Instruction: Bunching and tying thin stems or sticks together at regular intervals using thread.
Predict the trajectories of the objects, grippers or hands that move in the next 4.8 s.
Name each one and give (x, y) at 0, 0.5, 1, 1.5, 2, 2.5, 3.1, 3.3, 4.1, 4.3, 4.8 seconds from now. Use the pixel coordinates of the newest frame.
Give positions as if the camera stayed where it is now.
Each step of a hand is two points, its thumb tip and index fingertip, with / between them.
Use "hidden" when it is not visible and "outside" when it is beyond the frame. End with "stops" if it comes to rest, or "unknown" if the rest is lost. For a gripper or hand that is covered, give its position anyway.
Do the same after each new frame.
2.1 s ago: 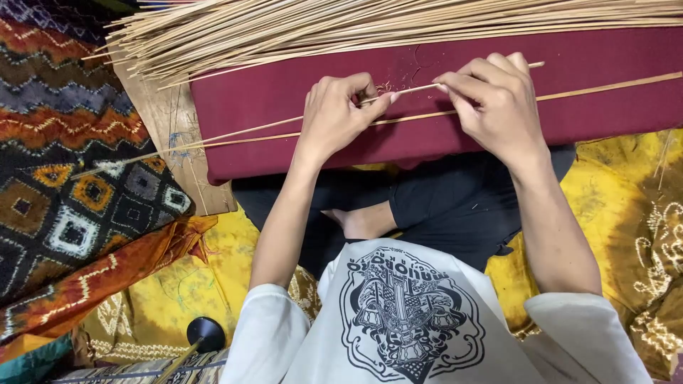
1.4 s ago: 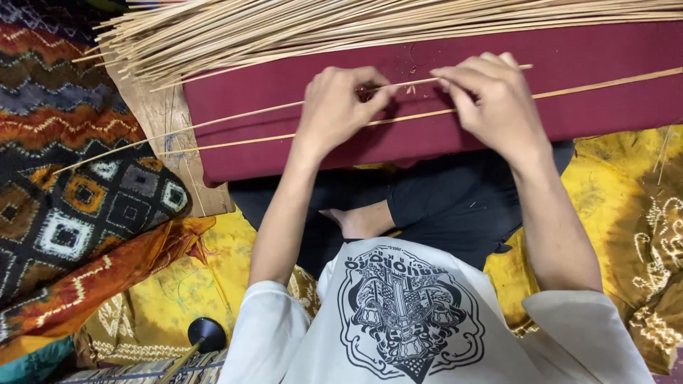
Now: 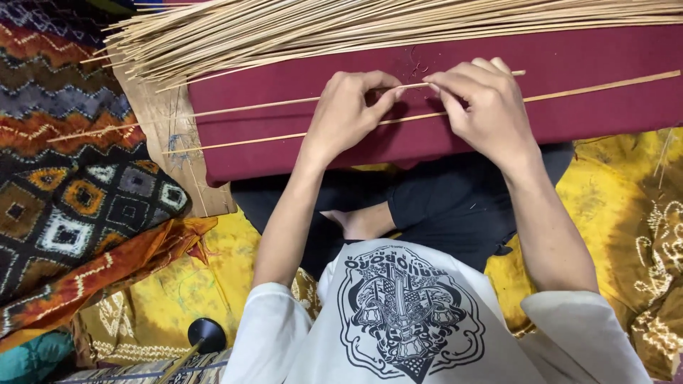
thin pale rattan stick: (286, 102) (278, 90) (324, 107) (371, 90) (410, 97) (453, 86) (475, 80) (511, 78) (581, 81) (584, 66) (596, 68)
left hand: (394, 92)/(397, 88) (364, 92)/(369, 88) (373, 104)/(382, 97) (364, 94)/(368, 90) (378, 103)/(389, 107) (364, 99)/(372, 98) (361, 98)/(369, 95) (369, 102)/(380, 98) (372, 106)/(385, 105) stops
right hand: (439, 89)/(430, 80) (452, 86)/(442, 79) (426, 97)/(419, 90) (441, 85)/(435, 77) (414, 105)/(403, 101) (434, 93)/(427, 90) (427, 92)/(419, 87) (414, 95)/(407, 94) (406, 104)/(400, 102) stops

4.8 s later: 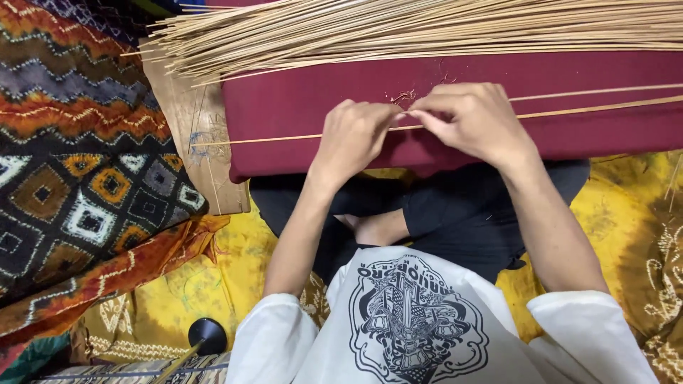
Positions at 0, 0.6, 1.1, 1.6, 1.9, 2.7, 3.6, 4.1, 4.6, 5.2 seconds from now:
thin pale rattan stick: (608, 91) (609, 104) (516, 103) (461, 104) (428, 95) (291, 105) (247, 139) (250, 128) (273, 134) (273, 115)
left hand: (391, 116)/(401, 116) (390, 102)/(398, 98) (311, 105)/(318, 90) (340, 105)/(344, 91) (337, 104)/(346, 94) (355, 100)/(371, 91) (392, 108)/(400, 99) (407, 95)/(416, 87) (410, 94)/(417, 85) (399, 91)/(402, 86)
right hand: (422, 117)/(416, 113) (406, 109)/(399, 108) (430, 108)/(424, 106) (421, 108)/(416, 107) (431, 101)/(426, 99) (442, 108)/(435, 104) (498, 93)/(492, 84) (429, 101)/(431, 91) (541, 55)/(521, 55) (549, 64)/(508, 43)

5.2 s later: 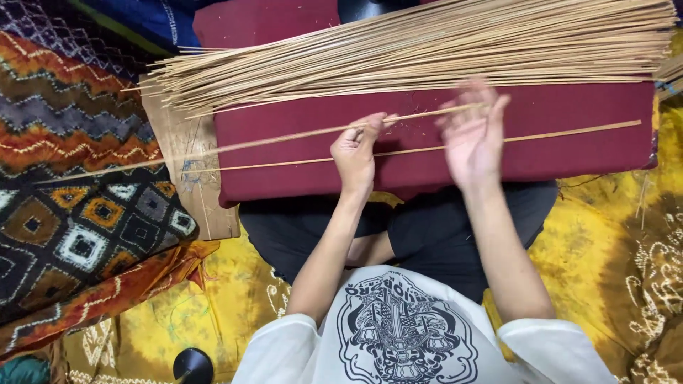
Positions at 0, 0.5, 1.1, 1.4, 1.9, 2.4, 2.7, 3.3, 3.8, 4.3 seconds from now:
thin pale rattan stick: (261, 142) (275, 141) (287, 134) (302, 141) (365, 123) (385, 125) (399, 116) (411, 124) (473, 114) (515, 117)
left hand: (379, 120)/(382, 115) (384, 118)/(387, 114) (386, 122)/(388, 118) (384, 124)/(384, 118) (366, 126)/(367, 123) (386, 124)/(388, 128) (354, 118)/(357, 121) (352, 126)/(354, 128) (356, 128)/(358, 129) (373, 134)/(373, 135)
right hand: (512, 96)/(476, 77) (475, 100)/(465, 92) (429, 120)/(420, 106) (456, 110)/(444, 106) (466, 103)/(452, 100) (412, 121)/(409, 122) (442, 105)/(438, 111) (409, 117)/(408, 121) (425, 112)/(422, 115) (390, 127)/(392, 129)

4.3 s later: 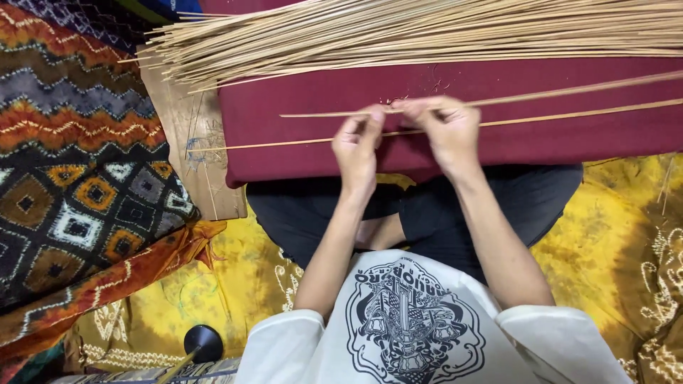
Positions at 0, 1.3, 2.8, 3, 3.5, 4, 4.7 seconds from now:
thin pale rattan stick: (544, 95) (474, 69) (386, 117) (380, 115) (339, 114) (315, 125) (286, 139)
left hand: (382, 114)/(382, 115) (253, 110)/(257, 100) (347, 122)/(349, 121) (348, 121)/(353, 117) (335, 116)/(338, 112) (369, 121)/(374, 114) (383, 123)/(393, 115)
right hand: (402, 106)/(403, 107) (501, 76)/(490, 87) (421, 118)/(418, 116) (428, 115)/(424, 115) (441, 112)/(434, 115) (462, 105)/(464, 105) (477, 104)/(477, 105)

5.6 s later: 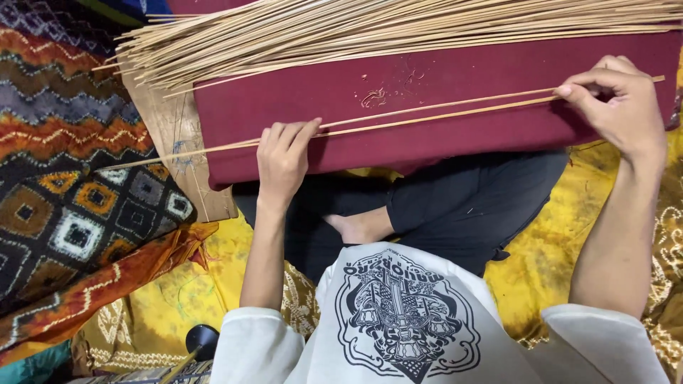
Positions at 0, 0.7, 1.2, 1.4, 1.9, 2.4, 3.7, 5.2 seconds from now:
thin pale rattan stick: (347, 122) (404, 126) (448, 112) (441, 112) (439, 112) (431, 116) stops
left hand: (308, 133)/(317, 117) (378, 130)/(384, 128) (357, 122)/(369, 118) (354, 120)/(368, 119) (355, 126)/(365, 118) (357, 104)/(359, 93) (351, 39)/(357, 27) (354, 117)/(355, 110)
right hand: (558, 92)/(567, 85) (409, 129)/(412, 126) (467, 109)/(467, 106) (472, 106)/(474, 103) (473, 107)/(476, 101) (466, 80)/(473, 70) (480, 5)/(481, 1) (471, 81)/(468, 79)

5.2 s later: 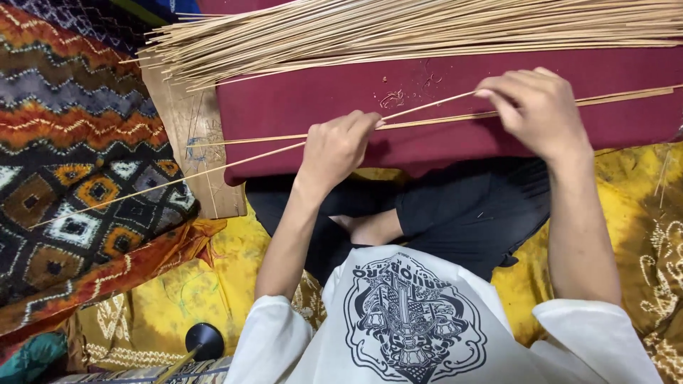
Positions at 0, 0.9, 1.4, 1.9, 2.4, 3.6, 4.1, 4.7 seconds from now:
slender tapered rattan stick: (272, 153) (210, 163) (248, 144) (275, 131) (278, 133) (364, 115) (397, 116) (434, 108)
left hand: (372, 121)/(373, 114) (373, 121)/(380, 119) (379, 118)/(382, 121) (392, 112)/(398, 111) (402, 116)/(405, 115) (373, 111)/(380, 109) (392, 114)/(401, 113) (377, 114)/(384, 112)
right hand: (484, 92)/(481, 91) (482, 87)/(476, 79) (454, 111)/(451, 105) (439, 115)/(431, 113) (441, 119)/(433, 117) (451, 107)/(437, 102) (436, 117)/(423, 116) (444, 114)/(432, 110)

